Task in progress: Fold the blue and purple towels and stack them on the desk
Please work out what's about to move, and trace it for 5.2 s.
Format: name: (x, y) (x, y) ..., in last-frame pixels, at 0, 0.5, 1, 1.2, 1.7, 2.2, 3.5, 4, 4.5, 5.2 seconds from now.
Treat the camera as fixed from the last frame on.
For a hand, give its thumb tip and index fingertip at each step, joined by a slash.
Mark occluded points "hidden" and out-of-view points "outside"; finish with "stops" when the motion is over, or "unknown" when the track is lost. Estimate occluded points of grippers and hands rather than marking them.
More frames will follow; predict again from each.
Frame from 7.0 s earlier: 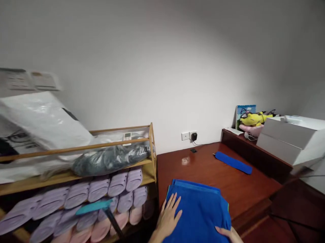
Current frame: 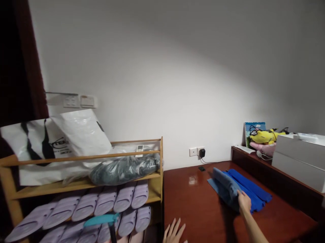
grey-blue towel with lettering: (226, 187) (209, 215) (207, 218) (211, 216) (205, 234) (208, 235) (216, 224) (210, 209) (199, 218) (204, 219)
left hand: (184, 242)/(186, 224) (193, 232)/(191, 219) outside/(210, 237) (205, 236)/(208, 231) (187, 238)/(190, 220) (189, 242)/(186, 225) (182, 220)/(179, 214) (181, 220)/(178, 212) (181, 219)/(178, 211) (179, 218)/(175, 210)
right hand: (238, 191)/(235, 191) (213, 223)/(211, 221) outside/(212, 241) (215, 225)/(213, 226) outside/(197, 230) outside/(223, 239) unknown

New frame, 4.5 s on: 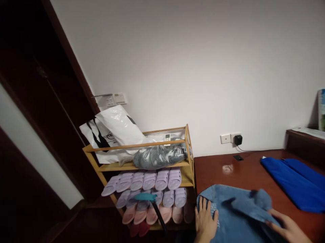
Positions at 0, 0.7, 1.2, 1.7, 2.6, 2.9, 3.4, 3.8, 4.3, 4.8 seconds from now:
grey-blue towel with lettering: (239, 215) (245, 216) (246, 221) (256, 227) outside (265, 240) (271, 240) (269, 237) (262, 234) (263, 228)
left hand: (217, 211)/(211, 200) (213, 207)/(209, 198) (214, 206)/(210, 197) (214, 214)/(210, 203) (206, 219)/(202, 205) (221, 216)/(216, 200) (215, 215)/(211, 200) (214, 214)/(212, 199) (201, 210)/(199, 201) (200, 197)/(198, 195)
right hand: (266, 220)/(262, 212) (303, 197)/(310, 189) (248, 193)/(249, 181) (276, 224)/(276, 220) (294, 236)/(298, 220) (295, 242)/(297, 227) outside (316, 221)/(310, 206) (279, 211)/(281, 198) (301, 213)/(303, 201)

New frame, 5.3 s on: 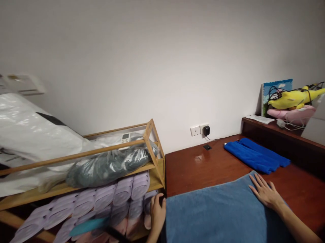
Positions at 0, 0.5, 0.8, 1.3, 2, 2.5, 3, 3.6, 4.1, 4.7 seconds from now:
grey-blue towel with lettering: (223, 215) (221, 208) (222, 202) (223, 220) (231, 223) (235, 225) (232, 223) (229, 219) (233, 205) (231, 200)
left hand: (168, 198)/(168, 197) (180, 221)/(179, 204) (180, 219)/(179, 202) (182, 217)/(180, 202) (182, 220)/(179, 203) outside/(199, 228) outside/(197, 234) unknown
right hand: (251, 187)/(251, 176) (237, 180)/(236, 170) (240, 176)/(240, 166) (241, 227)/(236, 207) (273, 229)/(269, 209) outside/(253, 217) (255, 226)/(252, 205) (239, 186)/(241, 177) (245, 175)/(247, 166) (253, 168)/(254, 161)

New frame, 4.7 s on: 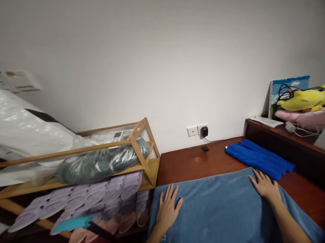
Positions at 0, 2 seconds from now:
grey-blue towel with lettering: (223, 211) (222, 228)
left hand: (180, 200)/(177, 187) outside/(164, 238)
right hand: (251, 177)/(254, 169) outside/(241, 233)

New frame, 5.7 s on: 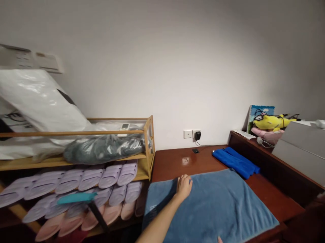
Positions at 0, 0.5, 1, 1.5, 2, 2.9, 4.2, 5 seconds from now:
grey-blue towel with lettering: (208, 208) (205, 208) (191, 199) (190, 189) (188, 183) (186, 177) (182, 206) (181, 205)
left hand: (191, 181)/(192, 180) (197, 178)/(196, 175) (175, 159)/(171, 161) (148, 145)/(148, 145) (148, 154)/(149, 148) (145, 148)/(145, 143) (152, 184)/(147, 188) (171, 190)/(171, 180)

